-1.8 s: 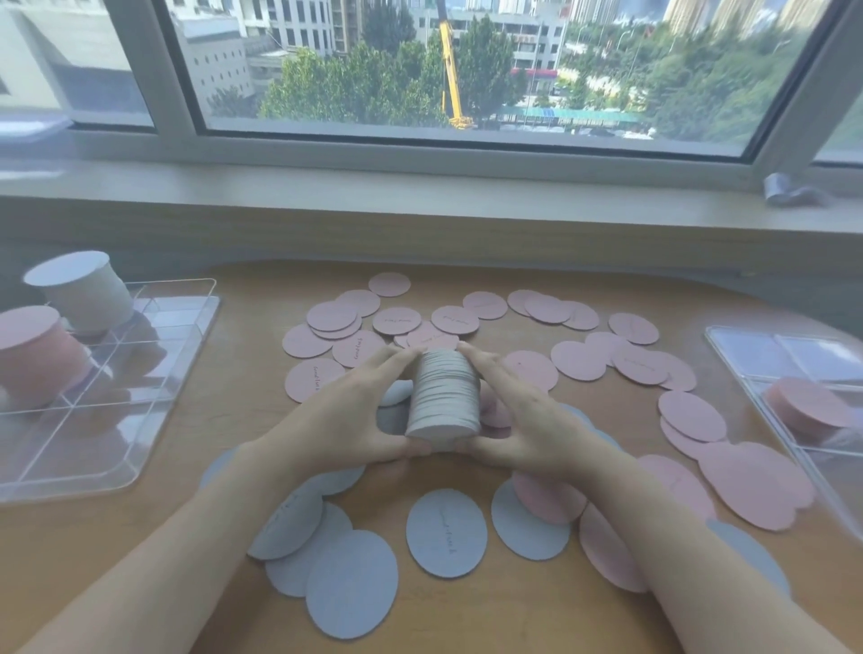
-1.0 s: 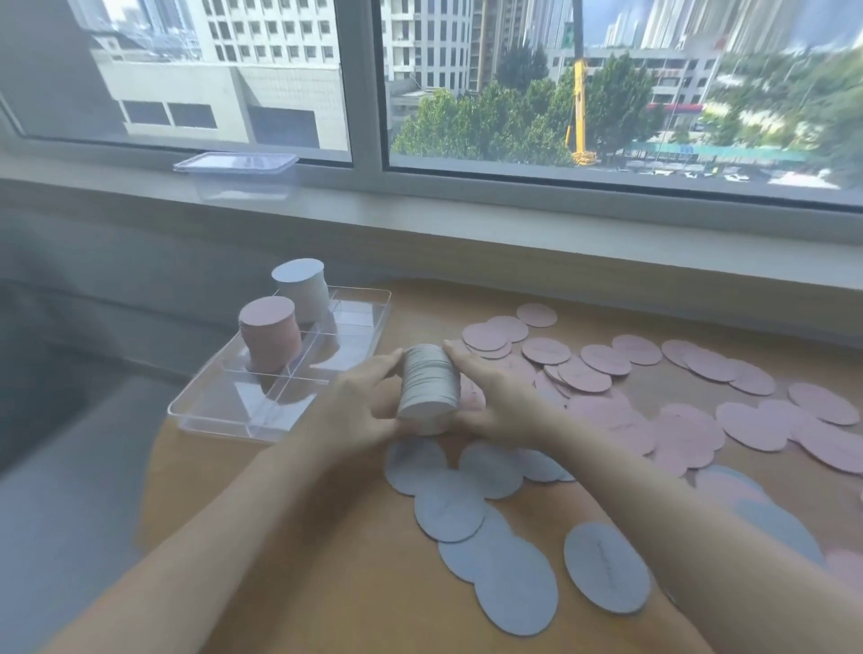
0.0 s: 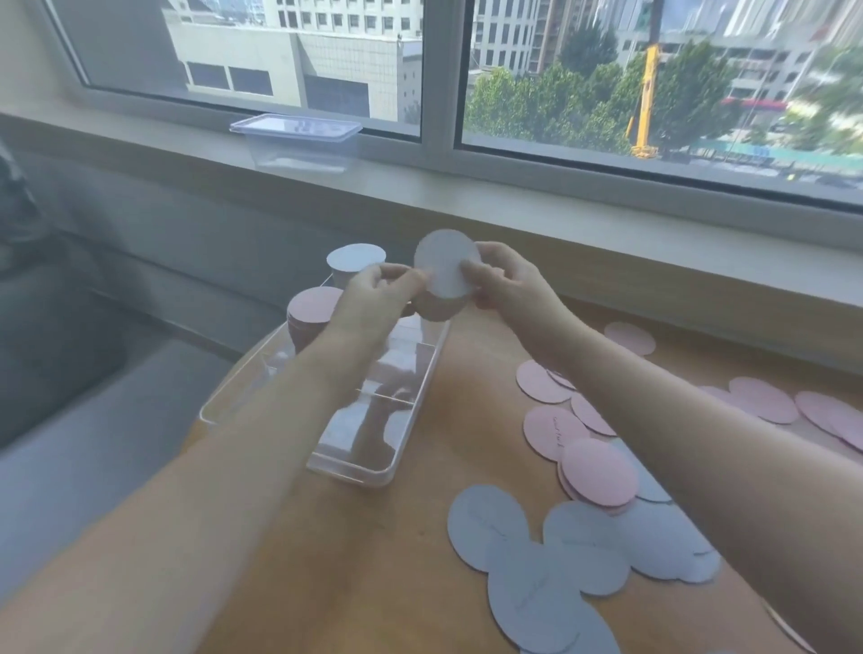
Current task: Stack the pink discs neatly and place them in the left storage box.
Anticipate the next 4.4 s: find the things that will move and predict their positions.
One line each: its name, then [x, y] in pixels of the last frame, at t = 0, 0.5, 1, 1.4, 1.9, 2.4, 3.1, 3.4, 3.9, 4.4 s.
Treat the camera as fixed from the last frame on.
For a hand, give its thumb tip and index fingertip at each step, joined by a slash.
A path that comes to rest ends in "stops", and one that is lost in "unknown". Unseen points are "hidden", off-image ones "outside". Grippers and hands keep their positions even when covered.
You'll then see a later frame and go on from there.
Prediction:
stack of white discs: [444, 274] [422, 291] stops
stack of pink discs: [599, 473] [599, 473] [599, 473] [599, 473] [588, 461] [590, 462] [593, 470] [600, 459] [642, 448] [636, 438]
left hand: [431, 271]/[419, 274] [416, 274]/[403, 293] [435, 306]/[404, 290] [609, 447]/[602, 413] [560, 415]/[579, 415] [558, 428]/[561, 404] [577, 465]/[589, 412] [590, 444]/[614, 408] [622, 439]/[632, 424] [615, 434]/[631, 423]
right hand: [464, 264]/[458, 256] [436, 263]/[440, 290] [506, 293]/[496, 287] [642, 483]/[628, 438] [593, 500]/[590, 446] [657, 440]/[644, 448] [627, 468]/[632, 437] [620, 468]/[624, 429] [667, 446]/[677, 443] [655, 451]/[645, 432]

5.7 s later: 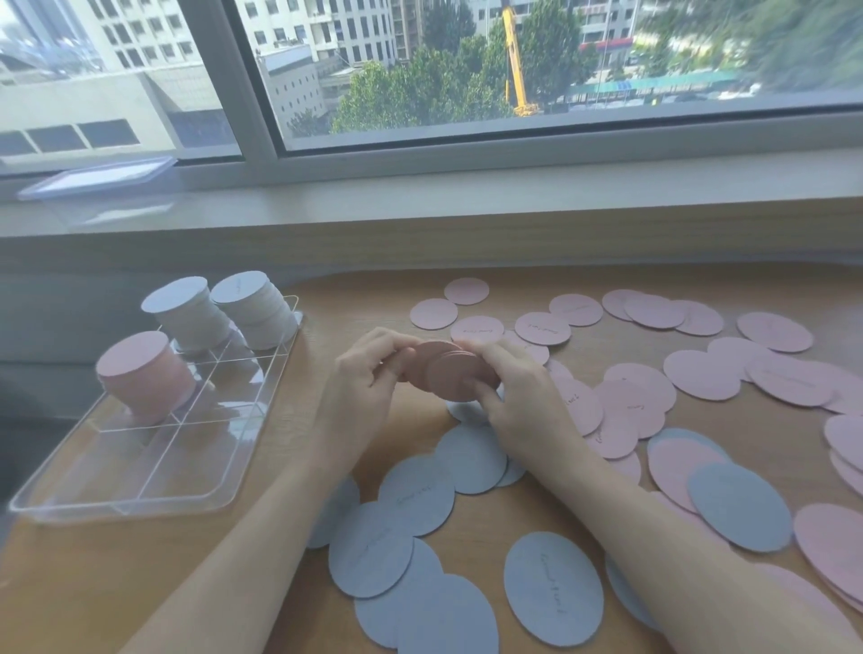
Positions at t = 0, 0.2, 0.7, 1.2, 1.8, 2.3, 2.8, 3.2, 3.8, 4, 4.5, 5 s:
stack of pink discs: [454, 372] [456, 381] [460, 373] [453, 379] [441, 378] [439, 377] [444, 378] [457, 381] [497, 373] [492, 377] [464, 388] [459, 389]
pink disc: [378, 352] [378, 352] [384, 361] [405, 375] hidden hidden hidden hidden hidden hidden hidden hidden
pink disc: [542, 328] [542, 328] [542, 328] [542, 328] [542, 328] [520, 334] [505, 344] hidden hidden hidden hidden hidden
pink disc: hidden hidden hidden hidden hidden [435, 350] [435, 350] [435, 350] [439, 358] [430, 371] [425, 383] hidden
left hand: [407, 351]/[430, 353] [419, 364]/[439, 358] [392, 365]/[379, 350] [395, 350]/[400, 363] [430, 383]/[437, 370] [428, 386]/[429, 376] [432, 385]/[434, 371] [438, 389]/[446, 347] [426, 380]/[425, 337] [432, 380]/[427, 354] [421, 366]/[435, 377] [450, 397]/[458, 375]
right hand: [474, 382]/[455, 342] [471, 386]/[462, 371] [473, 382]/[468, 371] [467, 385]/[451, 360] [454, 368]/[458, 352] [486, 353]/[512, 334] [526, 324]/[510, 316] [491, 366]/[470, 348] [512, 384]/[503, 354] [502, 384]/[494, 351] [490, 390]/[466, 345] [528, 360]/[531, 330]

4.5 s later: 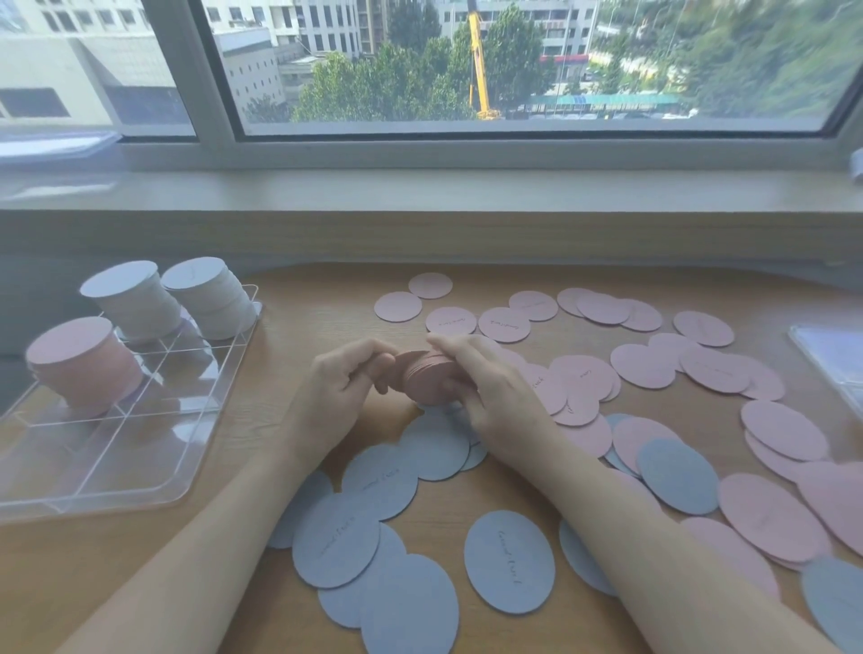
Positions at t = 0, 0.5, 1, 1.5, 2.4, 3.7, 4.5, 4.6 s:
stack of pink discs: [429, 378] [424, 378] [426, 380] [427, 379] [426, 372] [461, 393] [462, 403] [464, 403]
left hand: [387, 356]/[400, 367] [415, 386]/[424, 364] [417, 387]/[427, 364] [414, 388]/[422, 358] [427, 384]/[427, 339] [452, 408]/[464, 375] [455, 429]/[459, 367] [441, 428]/[461, 369]
right hand: [454, 380]/[432, 336] [490, 351]/[492, 323] [502, 395]/[502, 349] [498, 345]/[488, 324] [420, 390]/[425, 340] [584, 366]/[576, 336] [451, 415]/[456, 348] [454, 416]/[459, 347]

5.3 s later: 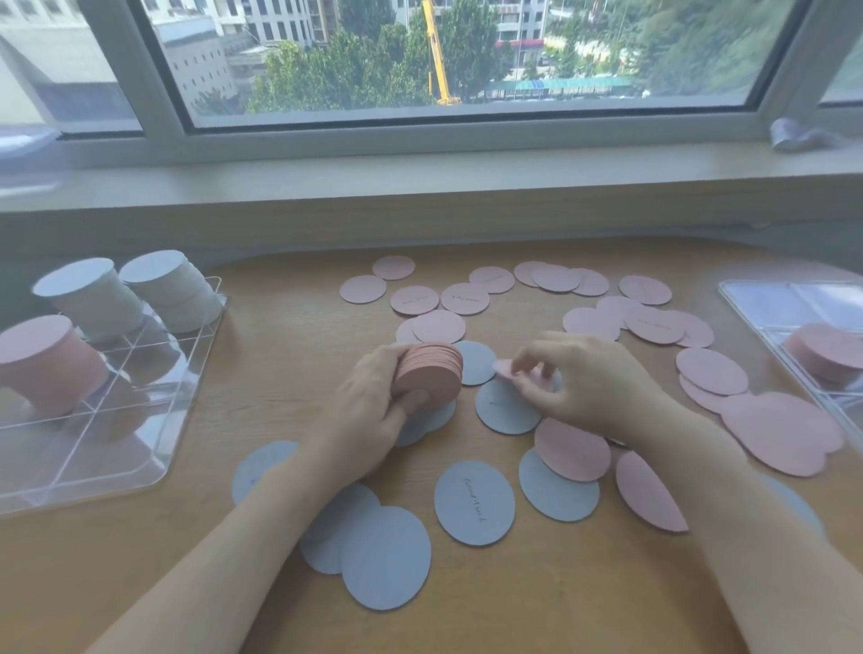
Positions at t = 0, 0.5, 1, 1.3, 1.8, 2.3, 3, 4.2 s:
stack of pink discs: [427, 375] [445, 384] [456, 370] [464, 376] [473, 389] [476, 384] [479, 376] [469, 374]
pink disc: [519, 371] [462, 353] hidden hidden hidden hidden hidden hidden
pink disc: [440, 326] [440, 326] [440, 326] [440, 326] [438, 327] [418, 302] hidden hidden
pink disc: [361, 289] [361, 289] [361, 289] [361, 289] [361, 289] [361, 289] [361, 289] [385, 285]
left hand: [422, 391]/[419, 346] [431, 397]/[431, 345] [438, 390]/[424, 323] [444, 384]/[439, 343] [439, 326]/[396, 330] [419, 316]/[411, 302] [474, 341]/[470, 308] [402, 289]/[367, 266]
right hand: [517, 377]/[520, 377] [489, 346]/[469, 337] [468, 390]/[458, 326] [460, 397]/[459, 348] [471, 400]/[467, 356] [476, 396]/[470, 347] [473, 389]/[469, 331] [467, 390]/[463, 335]

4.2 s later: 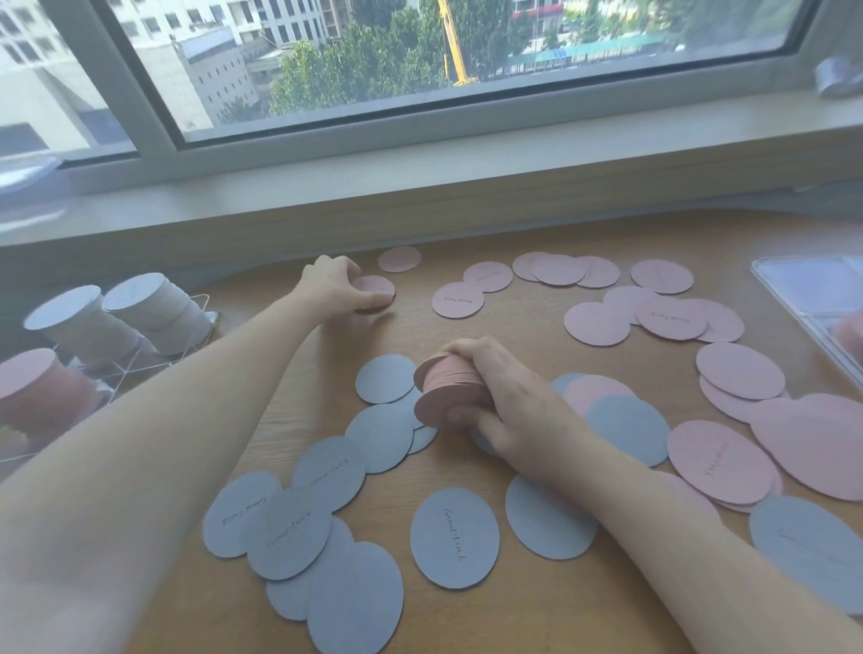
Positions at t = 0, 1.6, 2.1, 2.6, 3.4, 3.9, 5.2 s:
stack of pink discs: [452, 390] [459, 389] [453, 389] [447, 388] [448, 388] [435, 380] [452, 387]
pink disc: [399, 259] [445, 358] hidden hidden hidden hidden hidden
pink disc: [487, 276] [487, 276] [487, 276] [487, 276] [486, 307] hidden hidden
left hand: [390, 295]/[355, 272] [434, 328]/[462, 325] [469, 412]/[444, 330] [460, 414]/[440, 360] [447, 411]/[437, 353] [452, 406]/[415, 323] [452, 407]/[429, 330]

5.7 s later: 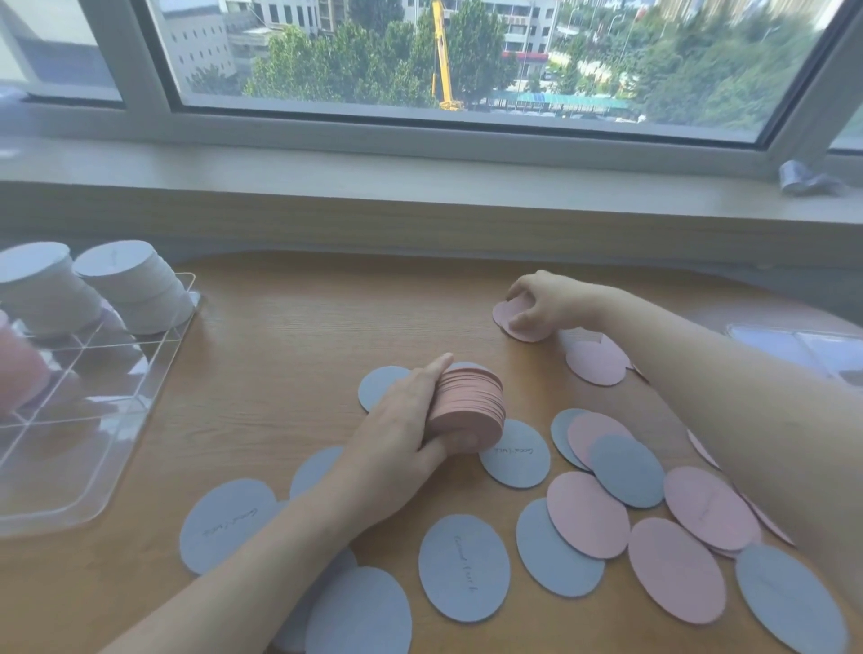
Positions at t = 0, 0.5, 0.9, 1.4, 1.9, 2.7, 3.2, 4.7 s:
small bunch of pink discs: [522, 317] [497, 358] hidden hidden hidden hidden hidden hidden
left hand: [466, 431]/[449, 346] [468, 433]/[451, 349] [482, 441]/[447, 342] [488, 441]/[462, 344] [475, 443]/[460, 353] [475, 443]/[462, 352] [477, 442]/[461, 352] [475, 433]/[450, 345]
right hand: [510, 323]/[511, 296] [494, 350]/[478, 340] [471, 390]/[451, 356] [458, 418]/[481, 347] [588, 365]/[633, 325] [581, 362]/[586, 337] [571, 375]/[567, 332] [507, 367]/[501, 331]

